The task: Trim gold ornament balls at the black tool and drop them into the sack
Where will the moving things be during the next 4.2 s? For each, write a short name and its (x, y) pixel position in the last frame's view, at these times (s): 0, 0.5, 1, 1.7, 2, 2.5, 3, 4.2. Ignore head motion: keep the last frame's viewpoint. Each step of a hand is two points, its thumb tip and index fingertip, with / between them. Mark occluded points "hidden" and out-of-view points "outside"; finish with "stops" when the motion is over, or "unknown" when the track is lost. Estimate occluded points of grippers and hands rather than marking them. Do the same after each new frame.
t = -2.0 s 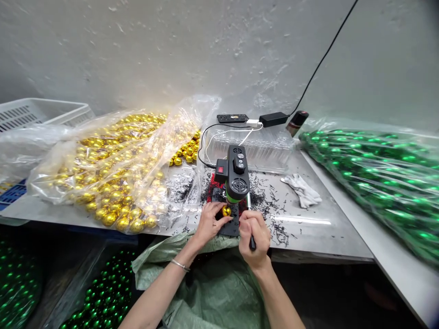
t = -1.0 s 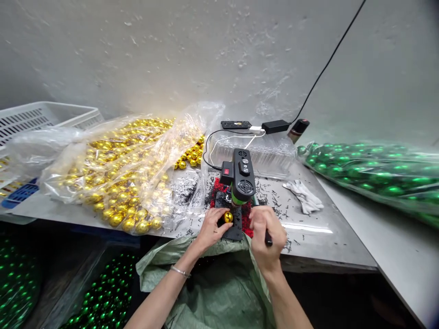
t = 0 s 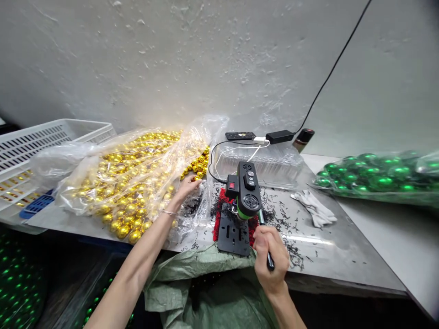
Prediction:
gold ornament ball: (198, 178) (229, 227) (239, 228) (237, 226) (237, 229) (218, 296) hidden hidden
gold ornament ball: hidden hidden hidden hidden hidden hidden (201, 173) (235, 227)
left hand: (203, 181)/(201, 181) (229, 226)/(228, 219) (238, 232)/(237, 222) (240, 233)/(238, 223) (240, 232)/(238, 222) (214, 212)/(215, 203) (206, 175)/(205, 173) (236, 230)/(232, 218)
right hand: (261, 237)/(256, 250) (261, 236)/(255, 249) (259, 240)/(253, 250) (255, 247)/(248, 252) (261, 239)/(254, 250) (263, 232)/(258, 245) (261, 236)/(256, 249) (263, 231)/(259, 247)

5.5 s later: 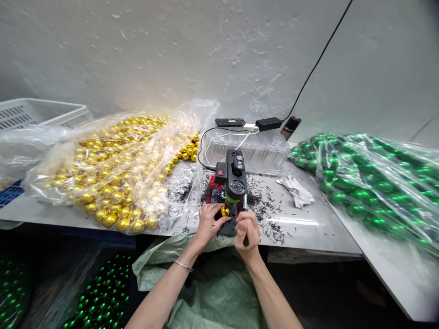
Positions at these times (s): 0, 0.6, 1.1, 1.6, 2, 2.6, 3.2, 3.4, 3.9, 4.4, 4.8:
gold ornament ball: (225, 211) (203, 293) hidden hidden hidden hidden hidden hidden hidden hidden hidden
gold ornament ball: hidden hidden hidden (198, 196) (217, 212) (225, 210) (224, 211) (224, 212) (202, 285) hidden hidden
gold ornament ball: hidden hidden hidden (179, 190) (179, 190) (179, 190) (179, 190) (179, 190) (177, 188) (213, 200) (223, 207)
black-handled drill press lever: (246, 237) (256, 231) (254, 232) (254, 234) (253, 233) (251, 236) (242, 236) (257, 231) (254, 232) (263, 226) (260, 230)
left hand: (228, 216)/(226, 206) (195, 203)/(196, 194) (175, 168)/(176, 170) (199, 194)/(200, 190) (222, 216)/(220, 207) (227, 216)/(226, 206) (227, 216)/(226, 207) (226, 217)/(226, 206) (184, 190)/(185, 187) (216, 202)/(214, 195) (224, 213)/(223, 204)
right hand: (243, 224)/(236, 231) (248, 213)/(243, 227) (247, 215)/(241, 227) (246, 215)/(242, 228) (246, 216)/(241, 228) (244, 219)/(239, 230) (239, 227)/(232, 232) (249, 212)/(244, 225) (247, 214)/(242, 228) (252, 204)/(249, 222) (251, 210)/(246, 226)

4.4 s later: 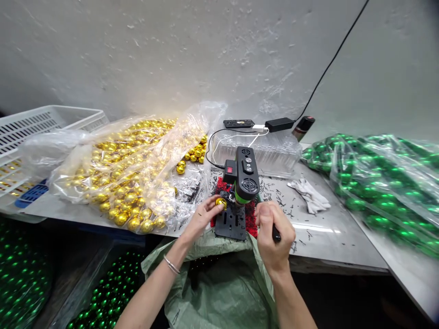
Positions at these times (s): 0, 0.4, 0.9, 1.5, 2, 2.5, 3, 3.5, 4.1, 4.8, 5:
gold ornament ball: (221, 203) (231, 210) (232, 210) (227, 208) (231, 213) (234, 211) (233, 212) (231, 221) hidden hidden hidden
gold ornament ball: hidden hidden hidden hidden hidden hidden hidden hidden (180, 164) (228, 209) (231, 214)
black-handled drill press lever: (274, 232) (270, 237) (266, 240) (266, 240) (266, 241) (257, 243) (255, 243) (273, 233) (263, 240) stops
left hand: (224, 204)/(222, 197) (232, 216)/(231, 206) (233, 219)/(232, 209) (224, 215)/(225, 206) (232, 220)/(231, 210) (234, 219)/(233, 209) (235, 220)/(233, 210) (231, 228)/(232, 217) (192, 166)/(188, 162) (232, 212)/(230, 205) (232, 219)/(232, 209)
right hand: (262, 209)/(258, 227) (261, 214)/(255, 231) (257, 220)/(251, 231) (257, 220)/(252, 232) (256, 221)/(251, 232) (252, 228)/(246, 236) (251, 231)/(243, 235) (262, 212)/(257, 228) (256, 221)/(249, 231) stops

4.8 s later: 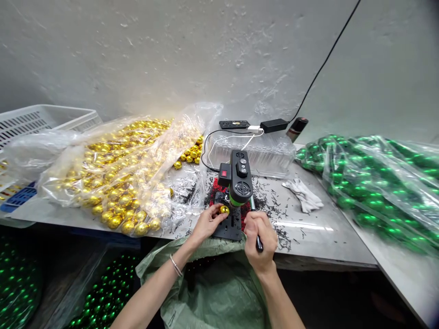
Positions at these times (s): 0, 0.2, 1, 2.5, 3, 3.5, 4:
gold ornament ball: hidden hidden hidden (183, 168) (221, 213) (228, 214) (229, 215)
left hand: (228, 213)/(226, 206) (228, 220)/(228, 209) (231, 221)/(229, 210) (187, 166)/(188, 167) (225, 215)/(223, 206) (230, 218)/(229, 209) (231, 219)/(229, 210)
right hand: (251, 221)/(246, 233) (251, 222)/(245, 232) (247, 231)/(240, 237) (251, 223)/(245, 234) (251, 221)/(245, 231) (250, 223)/(244, 233) (247, 231)/(239, 237)

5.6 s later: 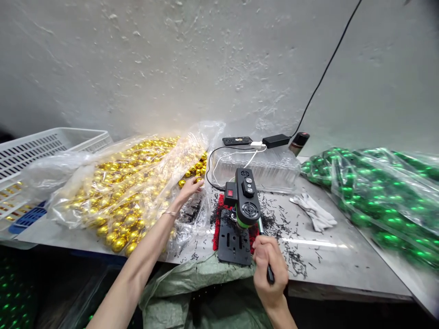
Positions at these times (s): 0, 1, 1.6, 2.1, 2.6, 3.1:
gold ornament ball: hidden (234, 235) (237, 236) (237, 235) (235, 236) (207, 308)
black-handled drill press lever: (269, 271) (269, 273) (267, 274) (262, 272) (284, 256) (277, 250)
right hand: (261, 249)/(256, 265) (260, 250)/(255, 264) (258, 253)/(253, 264) (258, 258)/(250, 262) (267, 232)/(266, 252) (257, 244)/(273, 226)

